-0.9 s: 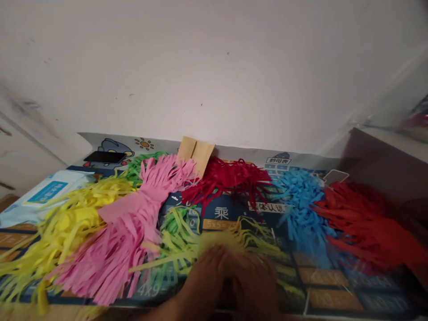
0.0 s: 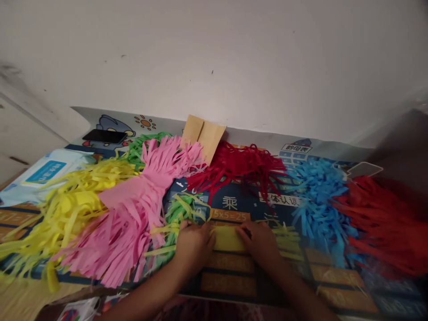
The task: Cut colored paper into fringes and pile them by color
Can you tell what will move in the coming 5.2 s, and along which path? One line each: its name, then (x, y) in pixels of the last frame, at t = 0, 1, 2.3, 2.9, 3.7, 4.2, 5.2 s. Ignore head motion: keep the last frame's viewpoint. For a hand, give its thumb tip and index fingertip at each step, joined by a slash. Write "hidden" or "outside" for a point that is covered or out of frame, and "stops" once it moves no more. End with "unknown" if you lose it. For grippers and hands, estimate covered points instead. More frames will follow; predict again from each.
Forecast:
yellow fringed paper sheet: (226, 238) (227, 234) (228, 229) (229, 233) (231, 230) (230, 231) outside
left hand: (211, 231)/(209, 234) (215, 240)/(217, 238) (218, 238)/(218, 234) (213, 236)/(214, 239) (219, 237)/(224, 238) (216, 231)/(218, 233) (228, 289)/(240, 286)
right hand: (239, 227)/(240, 233) (238, 254)/(233, 241) (241, 233)/(239, 236) (244, 235)/(245, 237) (241, 234)/(243, 236) (242, 231)/(242, 233) (236, 291)/(234, 287)

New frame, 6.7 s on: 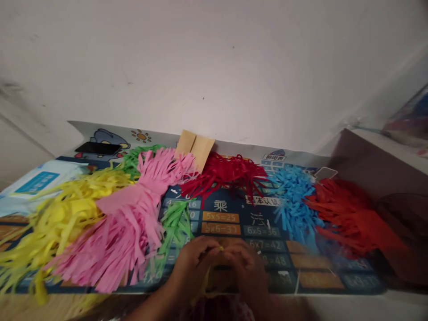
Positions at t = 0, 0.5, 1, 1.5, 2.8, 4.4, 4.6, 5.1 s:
yellow fringed paper sheet: (219, 251) (220, 254) (217, 254) (216, 256) (238, 262) hidden (213, 290) (224, 294)
thin white string: (298, 281) (298, 281) (298, 281) (298, 281) (298, 281) (231, 259) (228, 262) (237, 251)
left hand: (217, 247)/(219, 255) (218, 251)/(217, 261) (219, 256)/(222, 254) (227, 265)/(226, 266) (237, 264)/(244, 270) unknown
right hand: (226, 252)/(224, 259) (225, 254)/(222, 261) (227, 252)/(225, 255) (228, 261)/(227, 267) (244, 268)/(242, 273) (242, 265)/(238, 273) (236, 267)/(235, 278) (235, 259)/(231, 266)

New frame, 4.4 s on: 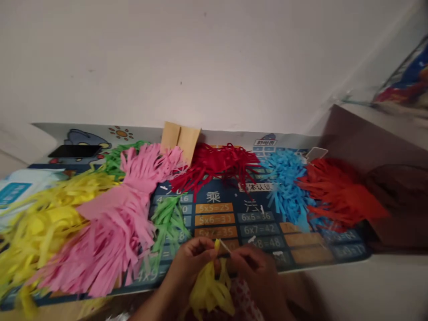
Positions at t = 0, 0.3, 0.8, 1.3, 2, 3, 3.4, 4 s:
yellow fringed paper sheet: hidden (205, 283) (218, 284) (167, 300) hidden hidden hidden hidden
green paper tassel: (168, 223) (168, 223) (168, 223) (173, 236) (195, 276) (210, 272) hidden hidden
orange fringed paper sheet: (354, 199) (354, 199) (354, 199) (354, 199) (354, 199) (354, 199) (354, 199) (260, 176)
thin white string: (226, 248) (223, 251) (231, 240) (244, 228) (212, 242) (207, 237) (317, 250) (277, 263)
right hand: (234, 254)/(232, 262) (229, 256)/(229, 267) (227, 249)/(225, 255) (245, 237)/(239, 245) (218, 247)/(209, 257) (212, 246)/(205, 252) (393, 227)/(374, 218) (263, 178)/(272, 191)

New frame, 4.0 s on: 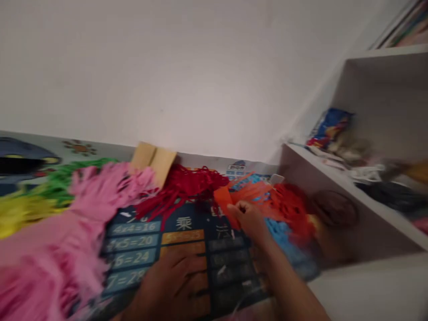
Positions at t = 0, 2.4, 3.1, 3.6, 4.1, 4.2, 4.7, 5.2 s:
orange fringed paper sheet: (229, 203) (189, 256) (193, 254) (194, 249) (194, 247) stops
left hand: (201, 266)/(204, 257) (175, 265)/(176, 270) (178, 247)/(176, 252) (182, 267)/(180, 265) (184, 259)/(185, 248) (185, 258)/(183, 251) (178, 242)/(174, 251) (176, 242)/(180, 244)
right hand: (231, 205)/(239, 218) (211, 266)/(205, 260) (206, 246)/(208, 250) (204, 265)/(197, 265) (206, 256)/(202, 250) (205, 251)/(203, 250) (207, 242)/(210, 247) (205, 247)/(207, 243)

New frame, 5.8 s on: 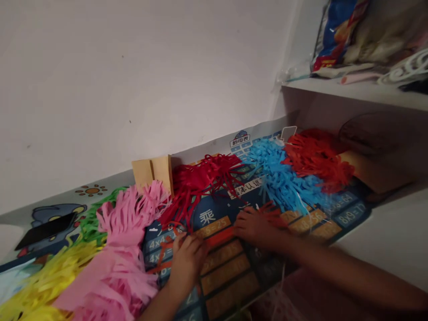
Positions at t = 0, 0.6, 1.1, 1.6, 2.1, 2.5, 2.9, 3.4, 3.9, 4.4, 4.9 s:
orange fringed paper sheet: (219, 237) (219, 234) (220, 235) (214, 234) (218, 234) (216, 232) (221, 247) (215, 281) (211, 285) (191, 281) (203, 279)
left hand: (205, 243)/(210, 245) (203, 237)/(203, 243) (213, 240)/(215, 241) (211, 239)/(215, 239) (208, 242)/(207, 245) (209, 241)/(215, 240) (213, 250)/(221, 248) (206, 267)/(211, 264) (206, 261)/(212, 257) (193, 246)/(197, 244) (204, 254)/(212, 258)
right hand: (232, 232)/(232, 234) (233, 224)/(237, 225) (227, 228)/(230, 228) (219, 233)/(222, 234) (231, 227)/(232, 228) (228, 228)/(229, 228) (220, 246)/(220, 245) (211, 266)/(216, 266) (216, 245)/(217, 246) (240, 196)/(238, 197) (213, 250)/(214, 250)

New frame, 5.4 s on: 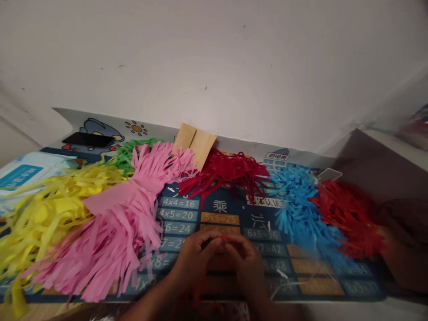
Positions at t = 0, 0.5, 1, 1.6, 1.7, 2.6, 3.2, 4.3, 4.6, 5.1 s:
orange fringed paper sheet: (214, 251) (220, 250) (219, 251) (221, 259) (220, 260) (215, 260) (211, 259) (219, 271) (221, 269) hidden
thin white string: (281, 286) (281, 286) (281, 286) (281, 286) (281, 286) (281, 286) (281, 286) hidden hidden (291, 279)
left hand: (220, 240)/(226, 242) (221, 243)/(228, 246) (220, 245)/(226, 251) (225, 251)/(227, 255) (226, 253)/(226, 257) (231, 258)/(229, 259) (223, 256)/(223, 256) (228, 260)/(234, 263) (229, 259)/(237, 263) unknown
right hand: (227, 244)/(226, 239) (231, 247)/(229, 247) (231, 249)/(228, 250) (230, 254)/(228, 253) (229, 256)/(228, 257) (230, 259)/(229, 257) (228, 265)/(226, 259) (237, 260)/(232, 262) (240, 260)/(234, 263) (319, 244)/(311, 245)

